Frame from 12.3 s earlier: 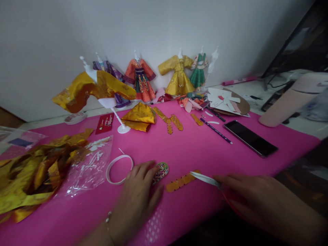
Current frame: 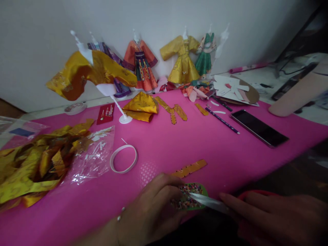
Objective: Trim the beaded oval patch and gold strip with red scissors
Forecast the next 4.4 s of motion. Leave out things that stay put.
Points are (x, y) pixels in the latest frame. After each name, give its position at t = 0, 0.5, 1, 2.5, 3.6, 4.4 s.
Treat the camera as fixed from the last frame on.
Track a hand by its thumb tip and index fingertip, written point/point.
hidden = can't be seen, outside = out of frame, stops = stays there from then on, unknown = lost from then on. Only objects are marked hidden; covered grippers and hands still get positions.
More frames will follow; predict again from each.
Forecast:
red-handled scissors: hidden hidden (230, 179) (221, 181) hidden (219, 181)
green oval tray of colorful beads: (189, 196) (188, 195) (167, 164) (164, 161) stops
left hand: (185, 209)/(187, 200) (182, 207)/(186, 198) (163, 171)/(166, 165) (172, 191)/(185, 187) (176, 193)/(187, 193) (176, 192)/(187, 194)

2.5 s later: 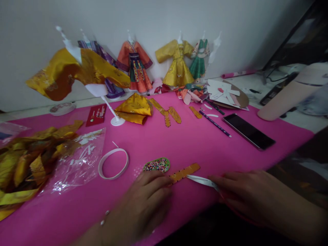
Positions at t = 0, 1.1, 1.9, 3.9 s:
green oval tray of colorful beads: (156, 167) (156, 167) (156, 167) (170, 189)
left hand: (165, 198)/(178, 194) (168, 200)/(180, 200) (168, 199)/(179, 201) (163, 198)/(170, 186)

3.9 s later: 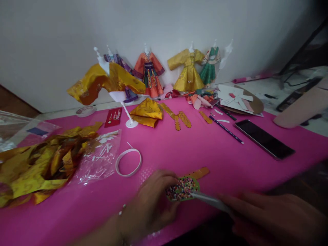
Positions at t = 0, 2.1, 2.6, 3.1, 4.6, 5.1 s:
red-handled scissors: hidden hidden hidden (223, 198) (212, 211) (213, 207)
green oval tray of colorful beads: (182, 189) (192, 206) (192, 206) (181, 184) (167, 167) (167, 167)
left hand: (175, 197)/(182, 186) (188, 218)/(196, 204) (187, 218)/(195, 204) (173, 192)/(180, 181) (188, 200)/(174, 205) (185, 192)/(173, 198)

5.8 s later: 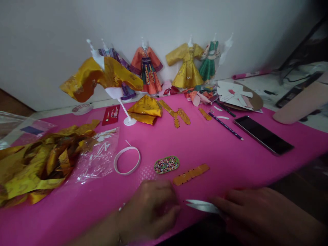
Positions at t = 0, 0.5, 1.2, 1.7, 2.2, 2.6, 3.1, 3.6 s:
red-handled scissors: (215, 209) (212, 210) (212, 209) (219, 196) (224, 183) stops
left hand: (177, 207)/(176, 219) (180, 229)/(178, 240) (180, 229)/(178, 241) (179, 215)/(188, 211) (178, 224)/(189, 198) (178, 223)/(188, 198) (176, 223)/(187, 198) (176, 221)/(189, 199)

